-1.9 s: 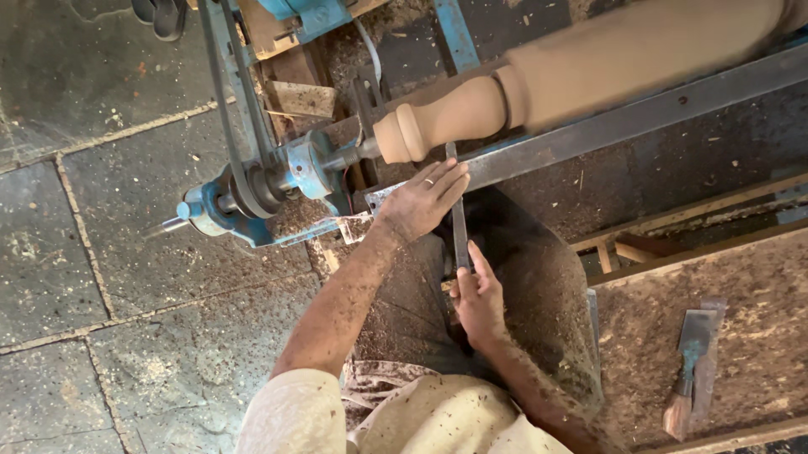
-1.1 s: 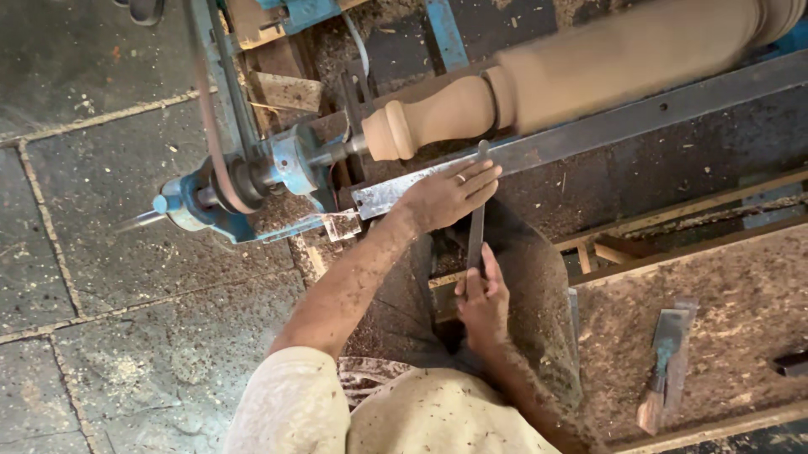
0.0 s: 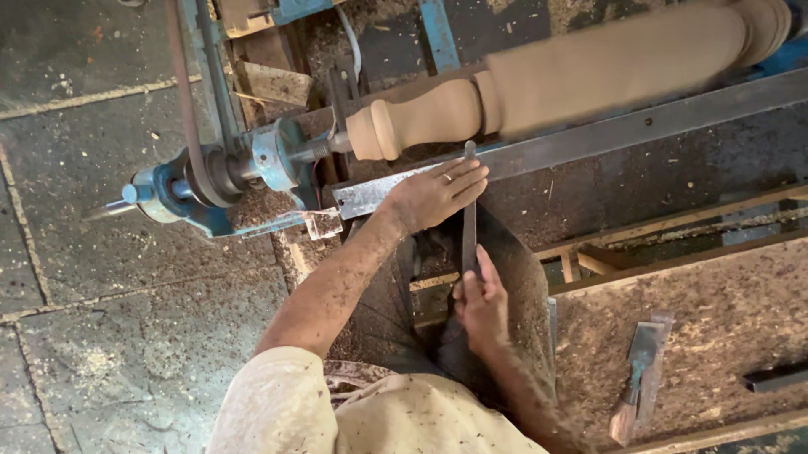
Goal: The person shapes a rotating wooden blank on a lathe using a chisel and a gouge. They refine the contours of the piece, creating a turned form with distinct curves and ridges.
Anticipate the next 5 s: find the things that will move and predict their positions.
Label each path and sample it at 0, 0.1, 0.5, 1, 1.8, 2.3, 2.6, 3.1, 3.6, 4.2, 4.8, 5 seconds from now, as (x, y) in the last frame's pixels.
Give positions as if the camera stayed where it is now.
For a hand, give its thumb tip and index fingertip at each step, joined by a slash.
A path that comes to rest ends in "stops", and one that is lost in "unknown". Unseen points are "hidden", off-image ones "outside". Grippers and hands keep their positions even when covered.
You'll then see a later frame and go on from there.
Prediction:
narrow steel turning chisel: (470, 227) (470, 225) (474, 224) (479, 221) (483, 216) (485, 214) (485, 212) (487, 208) (487, 204) (488, 198) (488, 193) (488, 190)
left hand: (459, 200)/(482, 180) (458, 200)/(481, 178) (457, 197)/(476, 176) (458, 196)/(475, 174) (460, 191)/(471, 169) (462, 190)/(471, 167) (464, 189)/(471, 166) (463, 184)/(467, 162) (464, 180)/(465, 160) (458, 179)/(459, 158) (466, 185)/(455, 158) (470, 189)/(456, 157)
right hand: (470, 275)/(477, 246) (465, 274)/(472, 245) (476, 272)/(483, 243) (488, 270)/(490, 240) (498, 264)/(500, 234) (504, 263)/(505, 230) (509, 263)/(509, 227) (512, 255)/(511, 222) (518, 249)/(517, 218) (526, 237)/(517, 208) (530, 225)/(516, 199) (531, 222)/(517, 196)

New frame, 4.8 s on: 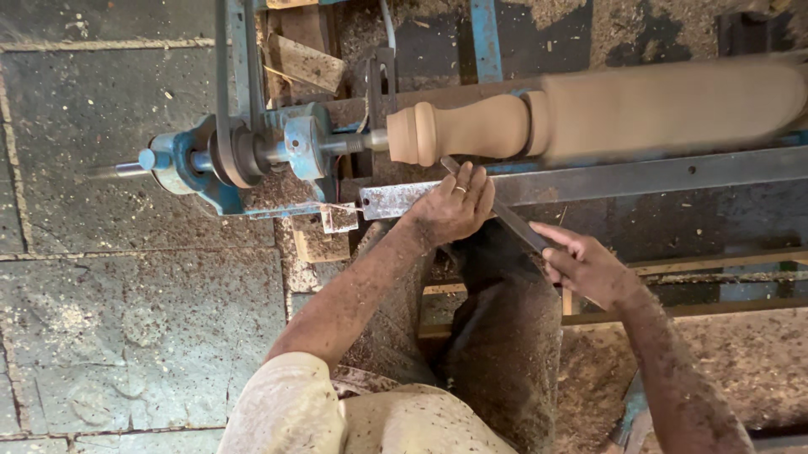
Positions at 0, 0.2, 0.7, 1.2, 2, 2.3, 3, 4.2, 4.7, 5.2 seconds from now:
narrow steel turning chisel: (509, 217) (509, 214) (476, 237) (437, 248) (436, 247) (437, 244) (441, 242) (428, 244) (430, 244) (434, 244)
left hand: (488, 206)/(483, 177) (491, 211)/(484, 177) (454, 215)/(468, 196) (430, 223)/(447, 205) (429, 220)/(442, 202) (427, 219)/(442, 200) (428, 214)/(439, 195) (424, 219)/(438, 203) (426, 216)/(438, 200) (426, 213)/(438, 194)
right hand: (545, 256)/(533, 226) (547, 253)/(535, 223) (497, 285)/(499, 255) (434, 301)/(445, 270) (437, 298)/(448, 267) (438, 294)/(448, 264) (447, 291)/(455, 260) (421, 295)/(436, 265) (427, 292)/(440, 262) (432, 291)/(445, 258)

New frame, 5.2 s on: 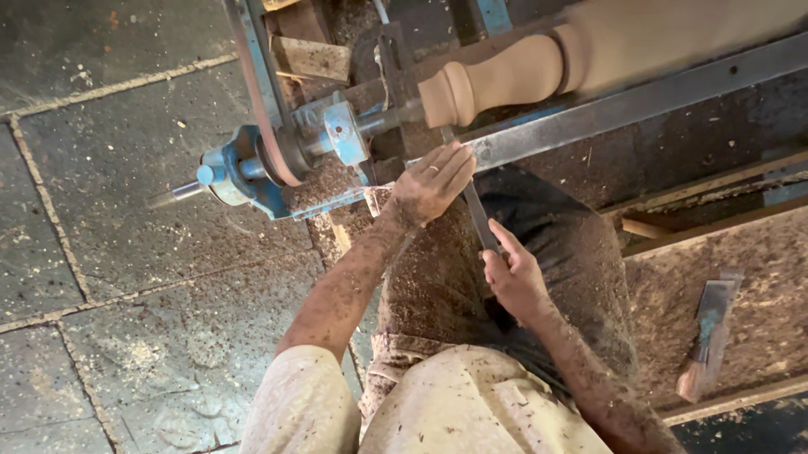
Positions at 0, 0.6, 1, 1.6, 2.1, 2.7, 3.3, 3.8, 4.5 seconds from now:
right hand: (483, 256)/(489, 223) (499, 249)/(499, 216) (508, 240)/(503, 207) (475, 257)/(483, 226) (464, 261)/(474, 232) (483, 254)/(488, 221) (500, 244)/(497, 211) (478, 262)/(483, 230) (464, 268)/(472, 236)

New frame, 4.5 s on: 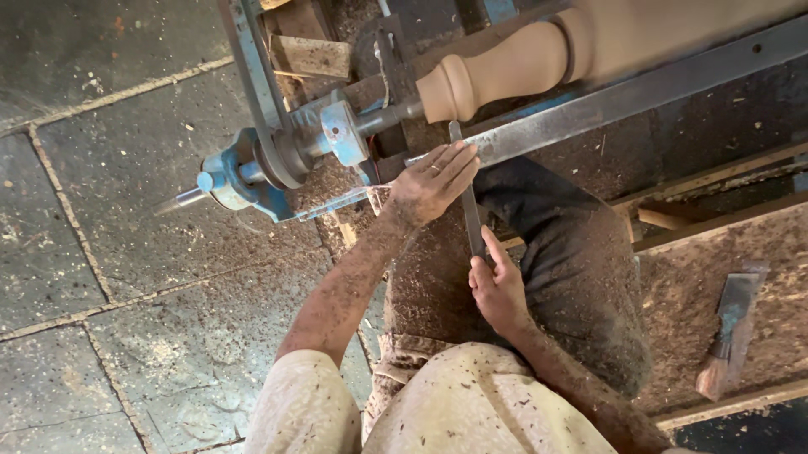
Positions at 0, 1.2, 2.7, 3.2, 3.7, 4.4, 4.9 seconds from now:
narrow steel turning chisel: (470, 208) (478, 199) (456, 242) (647, 213) (672, 283) (646, 303) (615, 258)
left hand: (464, 179)/(473, 159) (463, 174)/(470, 149) (309, 318)/(309, 297) (492, 193)/(489, 166) (552, 123)/(523, 84) (520, 111)/(516, 51) (500, 201)/(500, 170)
right hand: (473, 261)/(481, 228) (494, 248)/(497, 216) (490, 278)/(488, 248) (649, 274)/(656, 245) (655, 328)/(672, 315) (626, 350)/(630, 344) (605, 316)/(597, 328)

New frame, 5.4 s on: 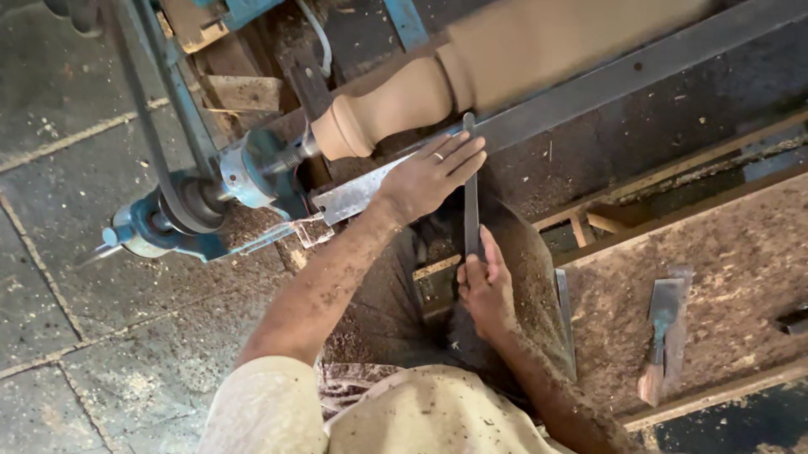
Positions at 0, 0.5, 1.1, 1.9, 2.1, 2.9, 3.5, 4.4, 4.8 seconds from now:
narrow steel turning chisel: (471, 207) (476, 205) (479, 200) (499, 208) (582, 254) (586, 315) stops
wide flat chisel with wooden handle: (658, 340) (658, 340) (658, 340) (658, 340) (658, 340) (630, 286) (508, 178) (470, 197) (456, 207)
left hand: (454, 183)/(482, 156) (455, 178)/(478, 153) (456, 174)/(479, 149) (448, 176)/(473, 151) (446, 174)/(471, 149) (409, 238)/(401, 215) (448, 193)/(469, 159) (443, 188)/(449, 154) (439, 188)/(439, 152)
right hand: (468, 263)/(477, 231) (476, 259)/(483, 226) (486, 254)/(492, 222) (517, 265)/(526, 234) (577, 314)/(592, 288) (598, 337)/(603, 328) (520, 223)/(516, 194) (466, 247)/(476, 205) (447, 251)/(462, 210)

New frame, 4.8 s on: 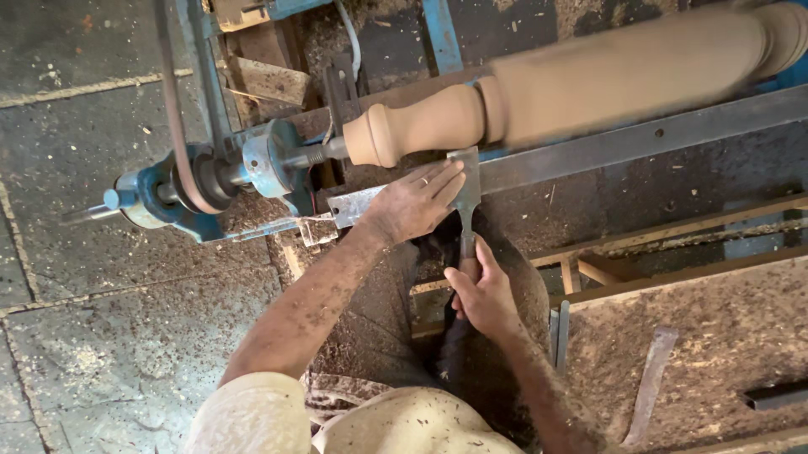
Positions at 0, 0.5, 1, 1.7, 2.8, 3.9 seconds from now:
wide flat chisel with wooden handle: (466, 230) (447, 230) (436, 229) (482, 223) (568, 347) (491, 207)
left hand: (450, 208)/(458, 175) (438, 206)/(449, 173) (448, 202)/(449, 177) (451, 211)/(465, 182) (390, 367)/(387, 334) (479, 201)/(517, 173)
right hand: (450, 271)/(467, 234) (421, 270)/(446, 234) (411, 273)/(438, 236) (475, 272)/(484, 230) (555, 385)/(574, 373) (496, 254)/(518, 223)

